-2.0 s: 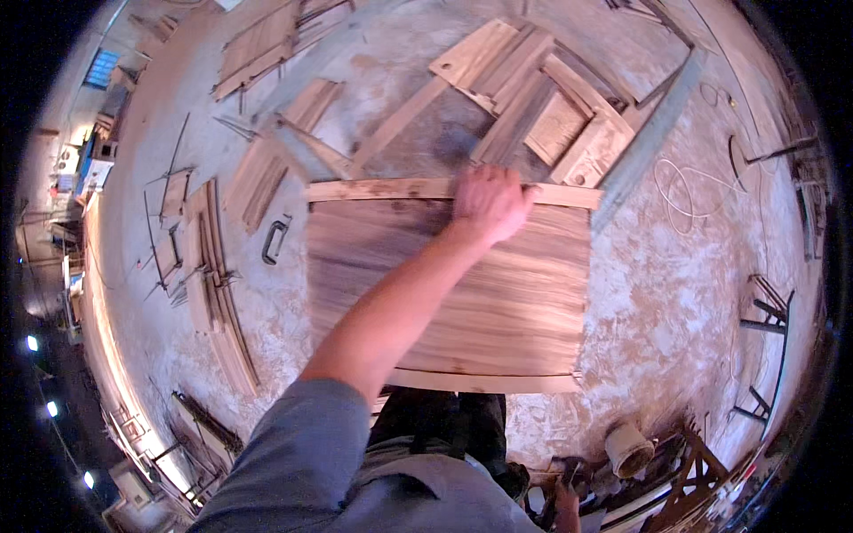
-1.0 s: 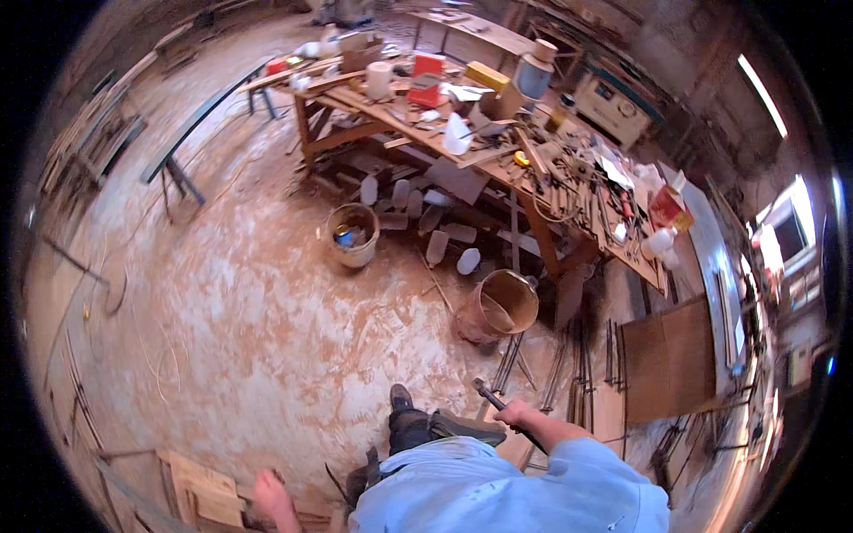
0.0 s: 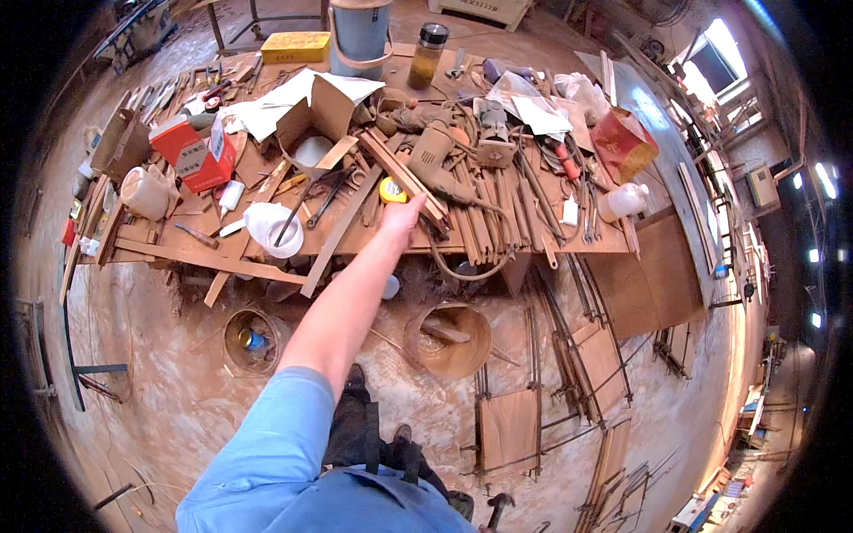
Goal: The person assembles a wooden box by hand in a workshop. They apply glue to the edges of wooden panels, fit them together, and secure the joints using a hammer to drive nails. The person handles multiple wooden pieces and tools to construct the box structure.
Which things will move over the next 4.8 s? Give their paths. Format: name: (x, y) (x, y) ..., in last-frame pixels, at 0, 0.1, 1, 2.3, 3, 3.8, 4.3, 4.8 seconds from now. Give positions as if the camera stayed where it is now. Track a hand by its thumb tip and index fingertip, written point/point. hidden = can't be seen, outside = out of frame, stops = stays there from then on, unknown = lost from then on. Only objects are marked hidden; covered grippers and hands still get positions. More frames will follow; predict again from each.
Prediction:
claw hammer with dark handle: (496, 516) (489, 519) (489, 415) outside outside stops
mitered wooden frame strip: (403, 176) (403, 176) outside outside outside outside stops
left hand: (423, 194)/(418, 206) (433, 195)/(430, 205) (357, 529)/(332, 514) outside outside outside stops
right hand: (480, 518)/(480, 528) (476, 517)/(476, 527) (487, 419)/(498, 418) outside outside outside stops

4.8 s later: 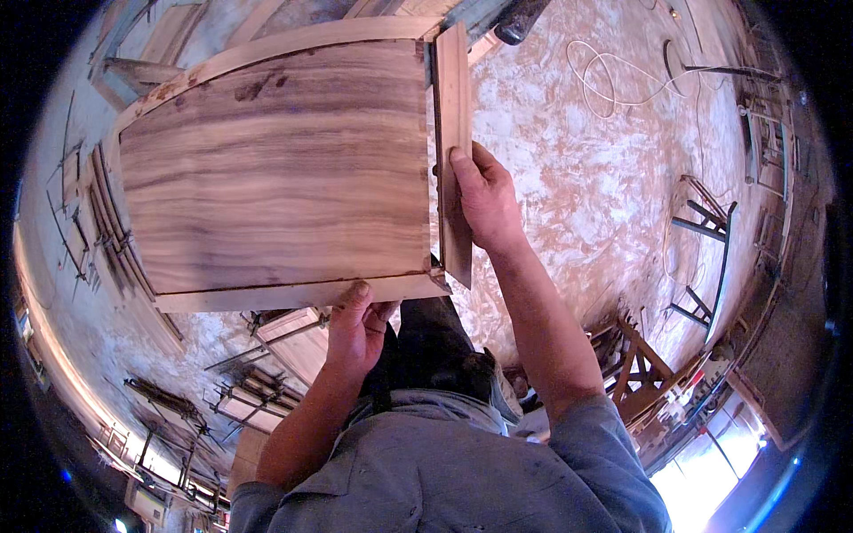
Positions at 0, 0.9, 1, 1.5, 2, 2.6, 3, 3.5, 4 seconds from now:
claw hammer with dark handle: (524, 13) (524, 13) (524, 13) (609, 52) (537, 305) (515, 327) (519, 313) (524, 260) (514, 258)
left hand: (364, 286)/(369, 267) (369, 284)/(370, 262) (369, 286)/(372, 265) (339, 282)/(351, 260) (339, 275)/(349, 252) (344, 273)/(354, 251) (350, 273)/(355, 250) (348, 278)/(357, 258) (349, 282)/(357, 261)
right hand: (458, 150)/(450, 145) (545, 50)/(555, 57) (548, 7)/(568, 22) (579, 83)/(571, 102) (540, 277)/(522, 291) (516, 302)/(500, 318) (517, 287)/(506, 307) (524, 223)/(509, 240) (510, 227)/(498, 248)

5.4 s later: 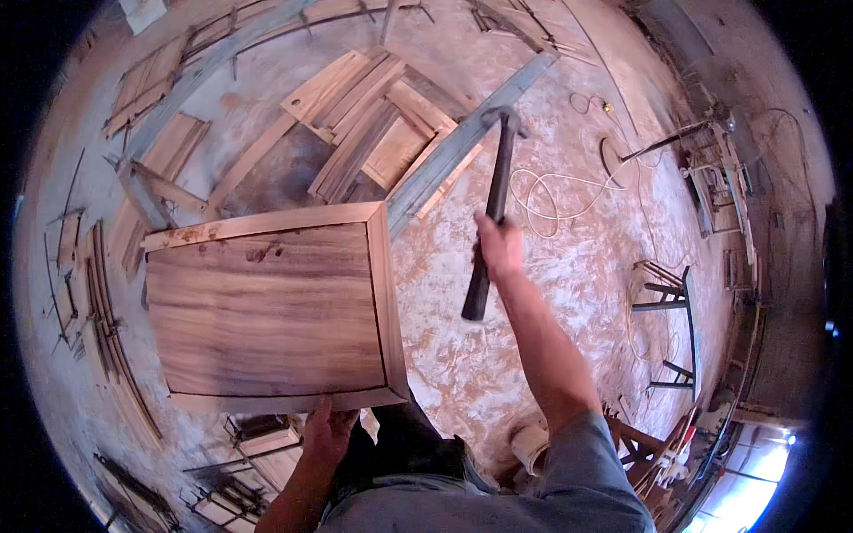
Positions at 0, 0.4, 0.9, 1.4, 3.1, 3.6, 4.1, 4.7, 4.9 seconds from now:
claw hammer with dark handle: (494, 211) (480, 144) (483, 142) (468, 139) hidden hidden hidden hidden hidden
framed wooden panel: (269, 309) (272, 326) (285, 319) (290, 304) hidden hidden hidden hidden hidden
mitered wooden frame strip: (386, 300) (394, 305) (409, 301) (423, 289) hidden hidden hidden hidden hidden
left hand: (325, 396)/(329, 386) (324, 407)/(330, 397) (330, 404)/(332, 395) (322, 476)/(312, 469) (225, 509)/(235, 505) (174, 526)/(181, 524) (158, 518)/(164, 517) (114, 507)/(120, 508) (115, 505)/(121, 506)
right hand: (479, 214)/(482, 231) (466, 135)/(478, 149) (470, 123)/(473, 135) (518, 161)/(517, 159) (108, 393)/(118, 401) (91, 431)/(92, 426) (77, 446)/(78, 442) (65, 431)/(66, 427) unknown

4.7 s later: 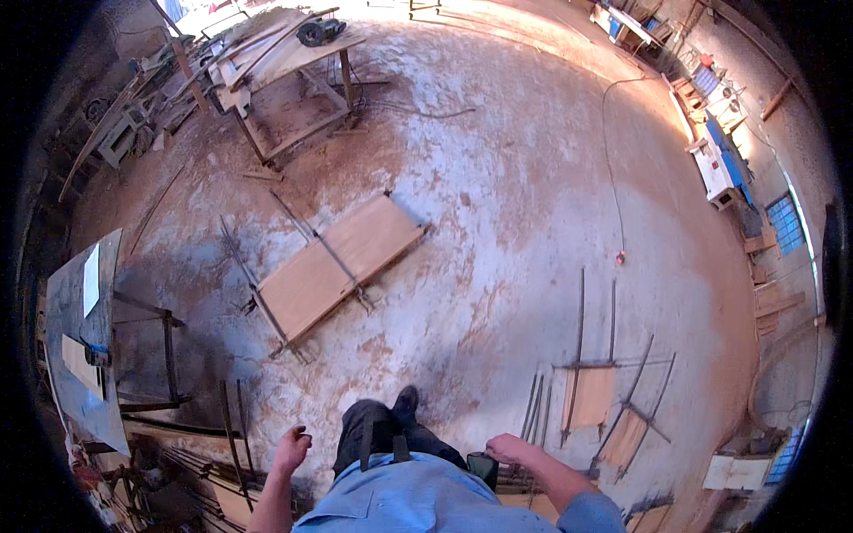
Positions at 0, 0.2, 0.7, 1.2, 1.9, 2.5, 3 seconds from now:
left hand: (308, 440)/(303, 430) (311, 414)/(306, 408) (405, 231)/(399, 234) (426, 163)/(418, 166) (407, 63)/(403, 68) (398, 48)/(396, 54) (381, 31)/(379, 35)
right hand: (487, 453)/(489, 452) (512, 413)/(513, 415) (563, 334)/(564, 339) (559, 181)/(556, 178) (509, 67)/(508, 68) (472, 36)/(474, 42) (447, 4)/(450, 9)

